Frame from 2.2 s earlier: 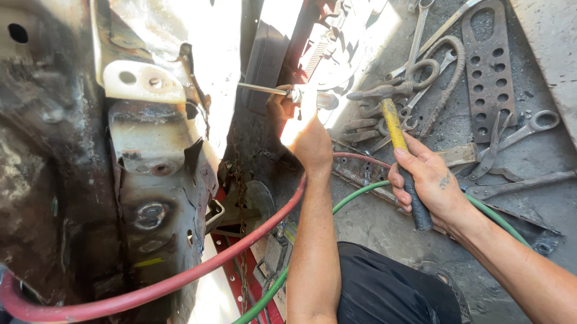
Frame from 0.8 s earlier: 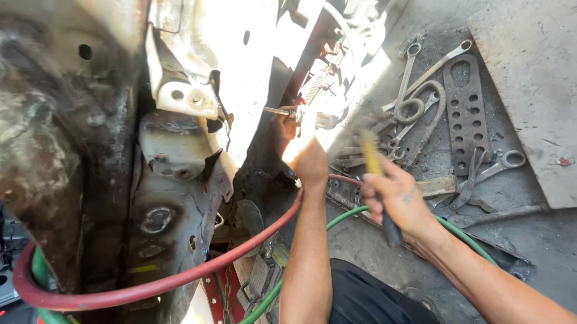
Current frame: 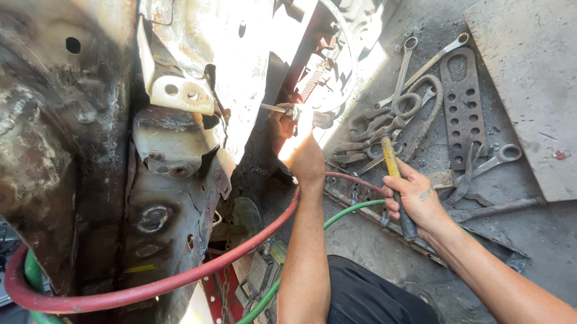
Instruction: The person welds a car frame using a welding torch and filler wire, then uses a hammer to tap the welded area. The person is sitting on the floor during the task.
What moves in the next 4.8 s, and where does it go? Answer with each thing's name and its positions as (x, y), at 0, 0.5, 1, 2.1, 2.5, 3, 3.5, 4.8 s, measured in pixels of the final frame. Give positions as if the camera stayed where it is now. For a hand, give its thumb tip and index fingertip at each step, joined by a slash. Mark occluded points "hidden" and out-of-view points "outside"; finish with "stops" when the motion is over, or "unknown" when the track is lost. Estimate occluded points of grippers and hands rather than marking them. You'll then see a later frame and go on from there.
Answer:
hammer with yellow and black handle: (393, 171) (389, 172) (402, 166) (419, 156) (403, 137) (429, 134) (419, 133) (409, 183)
long screwdriver with red and black handle: (292, 112) (294, 115) (294, 110) (298, 102) (297, 100) (298, 92) (300, 93) (309, 114)
left hand: (305, 111)/(294, 107) (317, 119)/(299, 111) (310, 112)/(295, 106) (317, 102)/(303, 96) (316, 99)/(302, 93) (313, 90)/(302, 86) (315, 90)/(305, 86) (317, 121)/(312, 106)
right hand: (383, 178)/(379, 157) (383, 182)/(378, 153) (389, 171)/(382, 150) (409, 166)/(406, 135) (394, 145)/(387, 108) (416, 141)/(411, 114) (407, 143)/(400, 117) (401, 191)/(395, 163)

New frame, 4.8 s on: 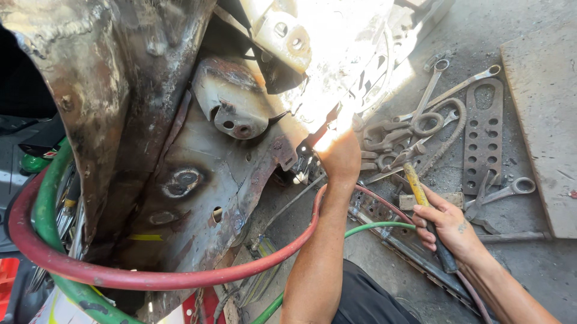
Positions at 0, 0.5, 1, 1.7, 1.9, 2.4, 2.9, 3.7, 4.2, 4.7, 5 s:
hammer with yellow and black handle: (421, 199) (417, 199) (410, 190) (398, 203) (387, 195) (392, 191) (411, 186) (411, 200) (412, 185) (400, 196) (377, 189)
long screwdriver with red and black handle: (337, 112) hidden hidden hidden hidden hidden (327, 109) (327, 108) (321, 109) (322, 108) (317, 114)
left hand: (344, 121)/(342, 105) (346, 119)/(345, 108) (349, 119)/(349, 111) (350, 122)/(353, 121) (351, 123)/(354, 125) (353, 123)/(354, 124) (344, 116)/(335, 101) (345, 114)/(333, 102) (332, 114)/(323, 97) (341, 117)/(331, 103) (334, 121)/(323, 106)
right hand: (413, 206)/(409, 178) (411, 208)/(406, 181) (401, 197)/(394, 170) (390, 205)/(385, 179) (385, 209)/(380, 179) (385, 197)/(382, 169) (401, 199)/(398, 165) (403, 206)/(401, 176) (402, 195)/(403, 160) (391, 208)/(390, 177) (375, 205)/(365, 168)

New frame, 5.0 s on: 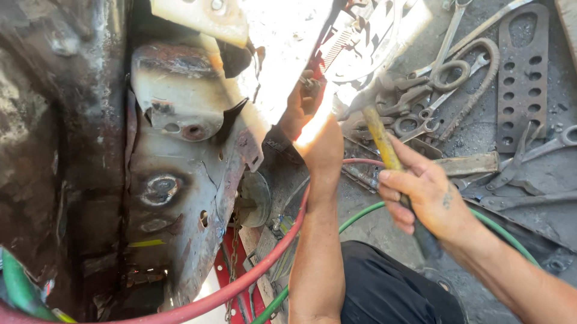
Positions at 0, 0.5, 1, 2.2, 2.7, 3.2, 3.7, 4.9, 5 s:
hammer with yellow and black handle: (391, 160) (401, 168) (414, 156) (451, 141) (446, 150) (459, 132) (433, 140) (414, 153) (427, 154)
long screwdriver with red and black handle: (313, 85) (316, 81) (314, 82) (320, 72) (318, 70) (321, 62) (324, 61) (321, 78) (322, 78)
left hand: (334, 89)/(319, 74) (334, 88)/(317, 73) (331, 82)/(318, 72) (348, 77)/(330, 63) (344, 68)/(333, 62) (352, 62)/(329, 49) (354, 62)/(338, 51) (338, 78)/(327, 67) (338, 77)/(325, 65)
right hand: (389, 180)/(376, 138) (396, 179)/(392, 141) (407, 170)/(400, 130) (437, 150)/(439, 110) (431, 154)/(432, 117) (441, 141)/(443, 100) (428, 148)/(420, 100) (404, 164)/(398, 127) (412, 160)/(408, 125)

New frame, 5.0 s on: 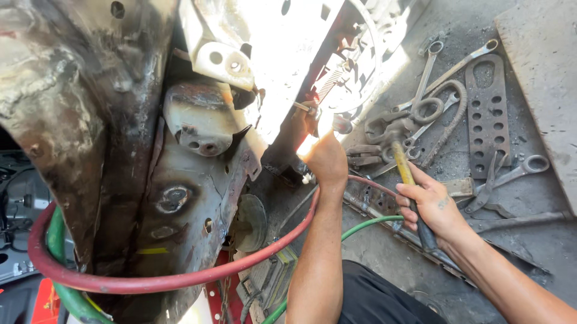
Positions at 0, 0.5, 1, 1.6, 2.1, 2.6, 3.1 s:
hammer with yellow and black handle: (408, 178) (411, 182) (413, 184) (411, 187) (376, 178) (415, 175) (390, 166)
long screwdriver with red and black handle: (314, 111) (312, 111) (313, 109) (316, 113) (318, 110) (320, 111) (323, 103)
right hand: (394, 184)/(391, 153) (397, 189)/(392, 163) (399, 188)/(398, 161) (403, 198)/(402, 168) (374, 190)/(366, 156) (406, 185)/(403, 154) (387, 181)/(382, 147)

